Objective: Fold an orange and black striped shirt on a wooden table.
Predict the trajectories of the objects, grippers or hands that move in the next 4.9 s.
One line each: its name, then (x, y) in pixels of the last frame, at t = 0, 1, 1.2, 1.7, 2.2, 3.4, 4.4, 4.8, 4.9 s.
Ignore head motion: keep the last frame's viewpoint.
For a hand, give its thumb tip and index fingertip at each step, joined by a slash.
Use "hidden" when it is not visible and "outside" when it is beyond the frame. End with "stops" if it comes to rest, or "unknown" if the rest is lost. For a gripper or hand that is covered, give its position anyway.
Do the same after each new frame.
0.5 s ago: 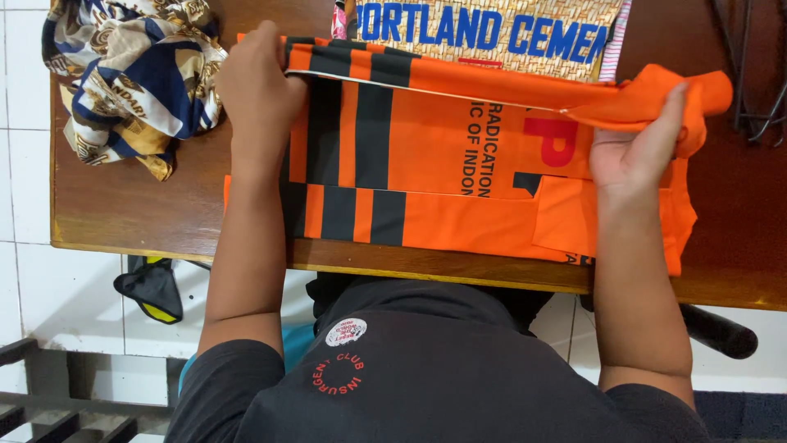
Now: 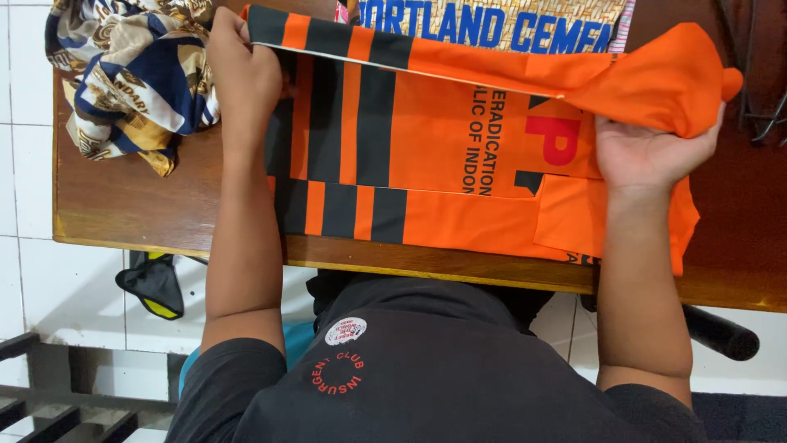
left hand: (250, 41)/(241, 48) (218, 17)/(216, 18) (219, 9)/(223, 7) (206, 2)/(204, 19) outside outside (237, 1)/(231, 16) outside outside
right hand: (719, 99)/(689, 61) (675, 115)/(677, 85) (677, 78)/(687, 63) (691, 106)/(690, 61) (687, 90)/(685, 60) (744, 69)/(721, 45) (678, 87)/(682, 87) (732, 81)/(733, 68) (733, 84)/(732, 63)

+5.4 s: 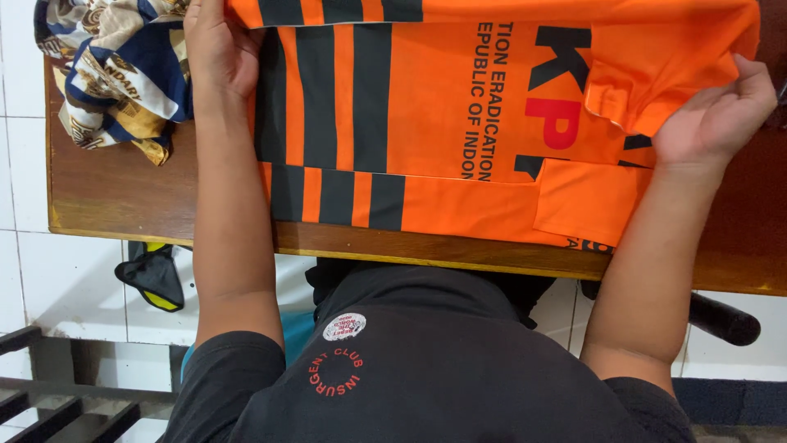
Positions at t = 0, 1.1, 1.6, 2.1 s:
right hand: (732, 57)/(728, 25) (724, 41)/(712, 45) (698, 45)/(703, 11) (695, 36)/(696, 25)

